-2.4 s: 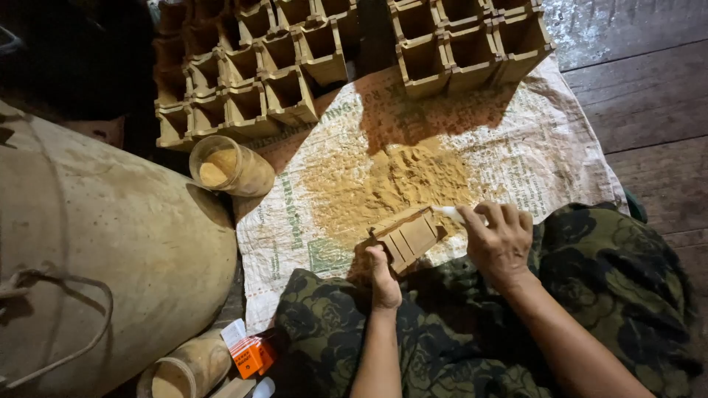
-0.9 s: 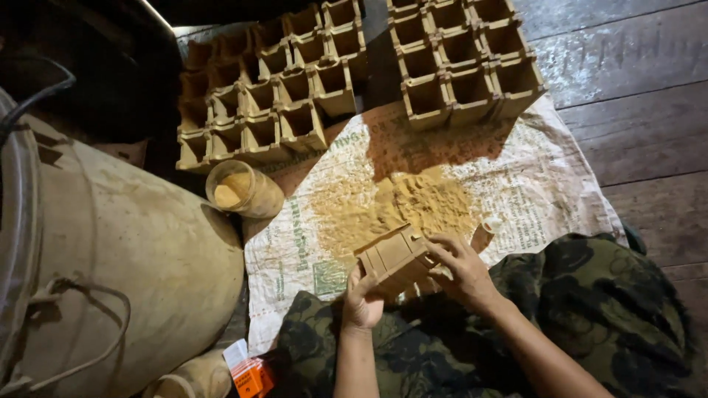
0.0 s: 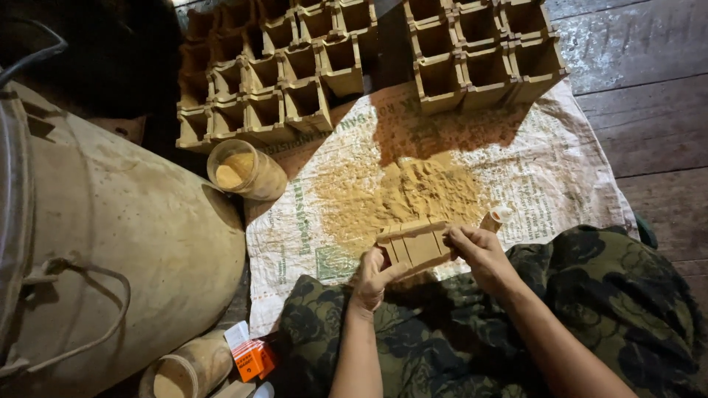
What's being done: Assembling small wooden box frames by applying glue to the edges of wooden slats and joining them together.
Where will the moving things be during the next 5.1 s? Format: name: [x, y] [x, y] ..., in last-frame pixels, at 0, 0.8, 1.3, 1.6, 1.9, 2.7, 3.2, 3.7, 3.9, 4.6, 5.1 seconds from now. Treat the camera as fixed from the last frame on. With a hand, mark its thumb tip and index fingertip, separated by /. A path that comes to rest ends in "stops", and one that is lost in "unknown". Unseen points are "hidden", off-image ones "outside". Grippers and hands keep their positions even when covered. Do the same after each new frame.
small wooden box frame: [415, 248] [399, 244] [386, 223] [389, 226] [388, 223] [396, 227] [398, 229] stops
left hand: [394, 268]/[391, 250] [356, 238]/[378, 239] [368, 242]/[366, 230] [369, 238]/[371, 236] [369, 229]/[373, 227] [372, 239]/[376, 240] [374, 242]/[377, 236] [373, 242]/[376, 232] [374, 243]/[378, 234] [377, 235]/[376, 225] [382, 236]/[381, 226]
right hand: [453, 231]/[446, 242] [429, 260]/[425, 258] [450, 203]/[447, 192] [437, 201]/[431, 192] [433, 209]/[438, 206] [422, 242]/[430, 226] [422, 243]/[429, 226] [431, 236]/[436, 223] [425, 246]/[431, 225] [427, 236]/[437, 219] [413, 237]/[431, 225]

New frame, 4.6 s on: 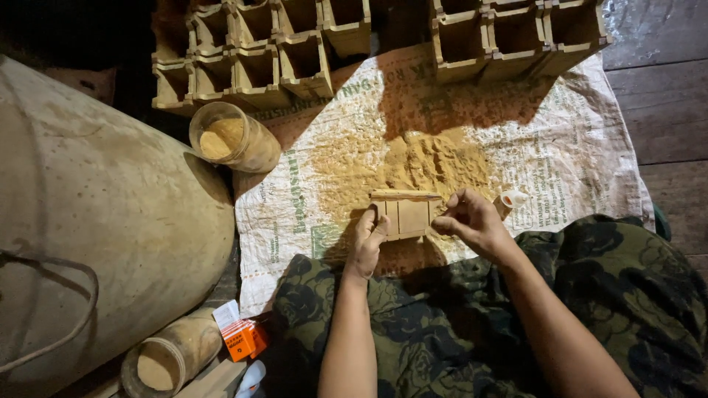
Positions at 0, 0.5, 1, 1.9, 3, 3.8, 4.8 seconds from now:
small wooden box frame: [405, 214] [407, 215] [398, 208] [400, 208] [389, 202] [395, 203] [400, 208]
right hand: [436, 222]/[448, 204] [421, 223]/[440, 210] [450, 219]/[444, 199] [422, 227]/[435, 213] [442, 199]/[449, 189] [427, 219]/[429, 214] [418, 221]/[437, 194]

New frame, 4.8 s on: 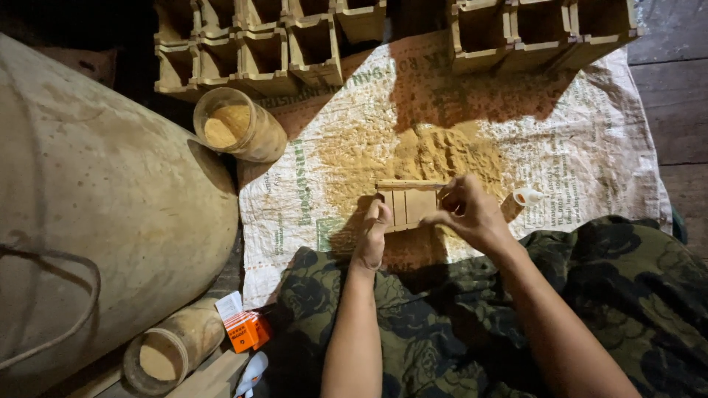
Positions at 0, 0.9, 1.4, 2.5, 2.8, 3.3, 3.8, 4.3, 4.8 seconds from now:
left hand: [386, 211]/[379, 197] [380, 211]/[382, 200] [377, 202]/[372, 191] [377, 206]/[377, 192] [380, 203]/[380, 186] [368, 206]/[377, 185] [374, 206]/[377, 188] [374, 207]/[377, 190] [374, 201]/[403, 183]
right hand: [430, 218]/[451, 192] [463, 214]/[451, 200] [444, 203]/[448, 206] [415, 239]/[423, 213] [405, 243]/[408, 224] [458, 218]/[450, 204] [453, 202]/[456, 207] [399, 238]/[401, 223] [398, 244]/[396, 221]

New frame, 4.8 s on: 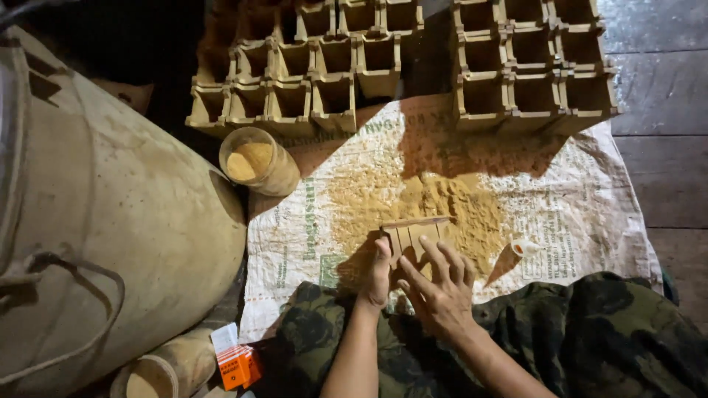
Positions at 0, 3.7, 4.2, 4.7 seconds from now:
left hand: [382, 237]/[408, 223] [375, 238]/[385, 217] [369, 250]/[378, 235] [382, 237]/[393, 215]

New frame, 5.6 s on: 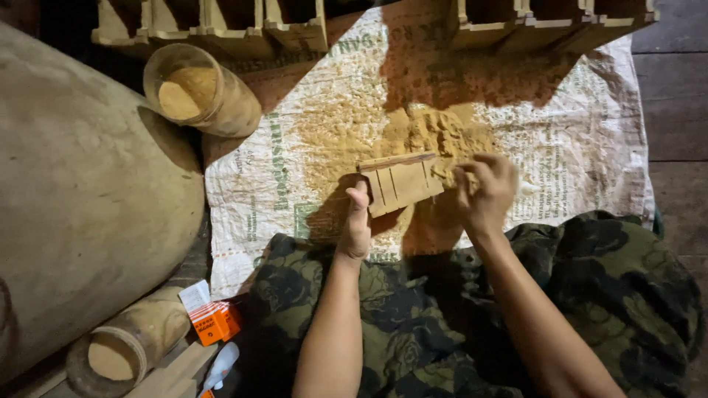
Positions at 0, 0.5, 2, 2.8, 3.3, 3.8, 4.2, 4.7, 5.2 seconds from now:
left hand: [356, 203]/[361, 177] [355, 194]/[373, 164] [357, 190]/[369, 166] [342, 189]/[351, 170] [349, 190]/[365, 172] [352, 192]/[368, 172] stops
right hand: [458, 171]/[461, 173] [389, 210]/[378, 211] [390, 209]/[407, 158] [452, 206]/[457, 196] [454, 190]/[459, 190] [439, 202]/[452, 189] [442, 203]/[454, 185] [441, 207]/[455, 182] [435, 204]/[453, 178]

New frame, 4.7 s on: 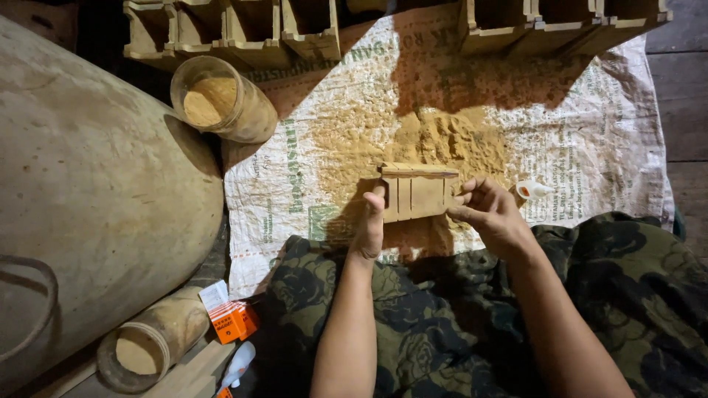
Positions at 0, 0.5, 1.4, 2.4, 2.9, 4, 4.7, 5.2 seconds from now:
right hand: [452, 210]/[465, 186] [446, 208]/[463, 182] [414, 232]/[412, 213] [432, 176]/[445, 161] [457, 202]/[462, 203] [415, 209]/[432, 182] [410, 205]/[426, 173] [418, 190]/[431, 165]

